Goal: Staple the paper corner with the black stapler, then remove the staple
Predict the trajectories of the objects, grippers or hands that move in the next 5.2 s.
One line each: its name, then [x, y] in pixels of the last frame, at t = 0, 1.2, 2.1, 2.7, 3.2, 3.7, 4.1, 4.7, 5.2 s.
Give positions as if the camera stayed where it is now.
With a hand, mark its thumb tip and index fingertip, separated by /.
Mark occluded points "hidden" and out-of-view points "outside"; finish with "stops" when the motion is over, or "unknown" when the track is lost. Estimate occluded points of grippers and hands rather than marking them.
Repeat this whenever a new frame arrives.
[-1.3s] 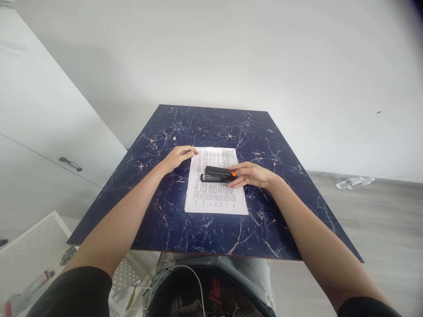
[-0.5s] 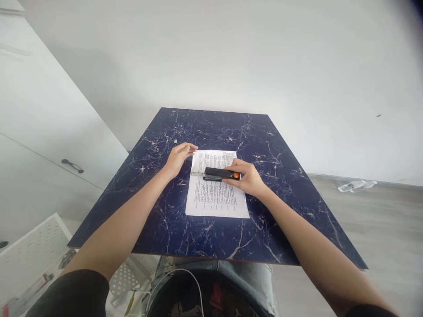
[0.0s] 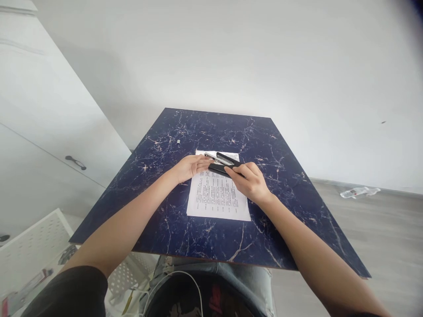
black stapler with orange button: [225, 166] [227, 163] [219, 176] [218, 175] stops
left hand: [204, 155]/[209, 158] [207, 162]/[209, 162] [215, 171]/[215, 171] [206, 159]/[208, 158] [182, 151]/[182, 144] [180, 150]/[180, 150] [190, 155]/[192, 155] [201, 171]/[202, 171] [203, 174]/[203, 173]
right hand: [236, 173]/[223, 172] [239, 171]/[229, 166] [223, 175]/[222, 169] [234, 165]/[233, 162] [260, 160]/[253, 158] [260, 160]/[254, 148] [255, 160]/[249, 150] [233, 169]/[225, 165] [233, 169]/[224, 167]

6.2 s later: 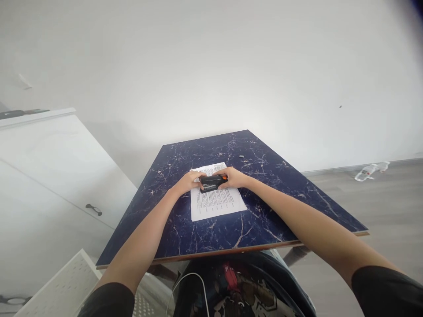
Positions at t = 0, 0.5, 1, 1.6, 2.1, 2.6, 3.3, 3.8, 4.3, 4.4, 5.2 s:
black stapler with orange button: [213, 182] [231, 168] [249, 174] [245, 174] [245, 174] [243, 175] [233, 174] [232, 174] stops
printed white paper sheets: [215, 192] [215, 192] [215, 190] [211, 182] [211, 181] [214, 186] stops
left hand: [204, 186]/[207, 179] [191, 173]/[188, 173] [194, 175]/[193, 176] [191, 167]/[191, 168] [190, 166]/[190, 167] [195, 167]/[195, 168] [197, 167]/[197, 169] [196, 169]/[196, 170] stops
right hand: [220, 190]/[213, 178] [229, 170]/[224, 163] [240, 167]/[237, 168] [231, 162]/[231, 170] [231, 164]/[231, 171] [231, 166]/[232, 169] [224, 167]/[227, 170] stops

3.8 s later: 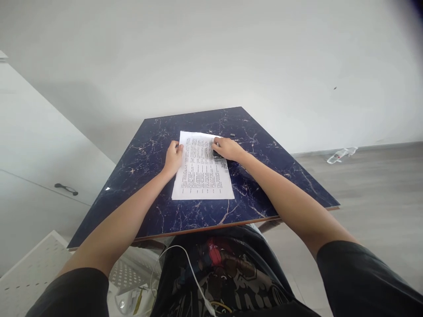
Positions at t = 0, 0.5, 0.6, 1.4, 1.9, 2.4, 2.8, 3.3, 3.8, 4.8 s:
black stapler with orange button: [220, 153] [218, 154] [219, 154] [218, 154] [218, 155] [225, 153] [238, 153] stops
printed white paper sheets: [202, 166] [201, 166] [201, 166] [202, 168] [202, 167] [200, 169] [206, 173] [204, 174] [203, 174] [196, 180]
left hand: [181, 146]/[182, 148] [181, 147]/[181, 149] [182, 146]/[181, 149] [181, 149]/[182, 150] [181, 148]/[181, 150] [180, 150]/[180, 150] [199, 158]/[202, 153] [209, 171]/[214, 161] [207, 172]/[214, 162] [209, 170]/[215, 164]
right hand: [214, 145]/[215, 149] [212, 146]/[217, 151] [213, 146]/[217, 150] [213, 147]/[216, 151] [213, 147]/[216, 152] [218, 142]/[222, 152] [230, 142]/[231, 150] stops

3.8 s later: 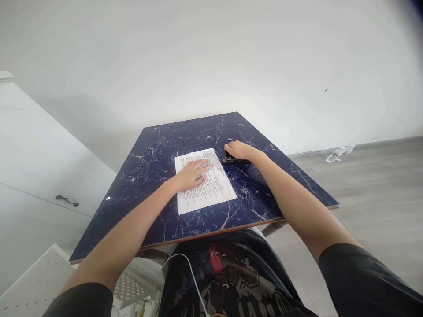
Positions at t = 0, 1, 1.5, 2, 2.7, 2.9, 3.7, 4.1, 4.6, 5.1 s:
black stapler with orange button: [235, 158] [236, 159] [234, 158] [235, 159] [235, 158] [235, 158] [236, 158] [236, 158] [230, 151] [200, 176]
printed white paper sheets: [202, 180] [196, 186] [197, 186] [197, 186] [197, 187] [197, 187] [195, 189] [195, 188] [201, 186] [202, 188]
left hand: [206, 177]/[213, 167] [209, 175]/[215, 169] [221, 160]/[213, 152] [220, 160]/[214, 153] [216, 160]/[216, 159] [214, 160]/[216, 160] [213, 170]/[213, 159] [211, 176]/[214, 158] [207, 160]/[207, 151] [170, 144]/[174, 149]

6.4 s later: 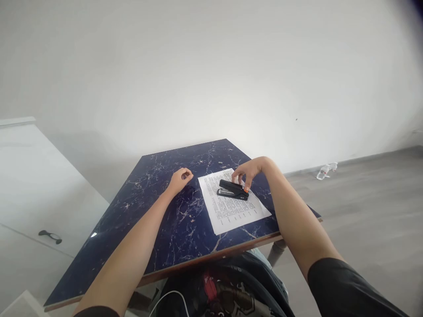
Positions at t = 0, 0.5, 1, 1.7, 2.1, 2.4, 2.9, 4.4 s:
black stapler with orange button: [233, 190] [233, 190] [233, 190] [233, 190] [233, 190] [233, 190] [234, 193] [155, 206]
printed white paper sheets: [229, 200] [231, 199] [231, 198] [231, 198] [231, 198] [231, 198] [232, 200] [150, 216]
left hand: [193, 177]/[194, 178] [206, 191]/[210, 185] [201, 180]/[205, 178] [204, 185]/[207, 182] [209, 187]/[211, 186] [214, 195]/[224, 195] [216, 197]/[225, 194] [55, 206]/[60, 215]
right hand: [250, 194]/[236, 188] [249, 196]/[239, 189] [237, 196]/[232, 190] [233, 200]/[229, 195] [246, 195]/[232, 191] [244, 197]/[233, 192] [246, 198]/[232, 192] [135, 195]/[145, 182]

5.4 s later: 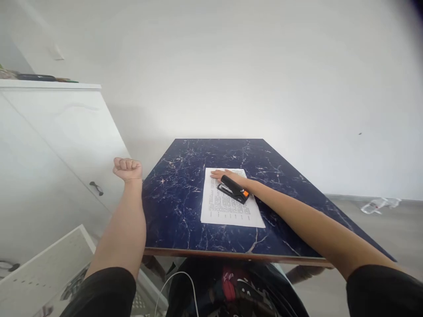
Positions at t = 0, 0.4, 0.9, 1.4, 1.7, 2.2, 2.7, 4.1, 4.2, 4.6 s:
black stapler with orange button: [234, 189] [230, 190] [229, 188] [230, 189] [229, 189] [229, 189] [229, 189] [237, 177] [235, 178] [230, 182]
left hand: [121, 158]/[122, 168] [195, 160]/[190, 161] [209, 179]/[212, 177] [210, 181]/[211, 174] [208, 178]/[210, 174] [215, 191]/[216, 184] [217, 197]/[220, 190] [216, 180]/[213, 172] [216, 178]/[213, 172] [216, 181]/[214, 175]
right hand: [217, 181]/[209, 177] [215, 182]/[206, 178] [231, 189]/[229, 186] [240, 196]/[236, 189] [243, 186]/[240, 184] [244, 186]/[238, 185] [242, 187]/[237, 191] [244, 181]/[241, 177] [245, 181]/[240, 178] [242, 186]/[233, 185]

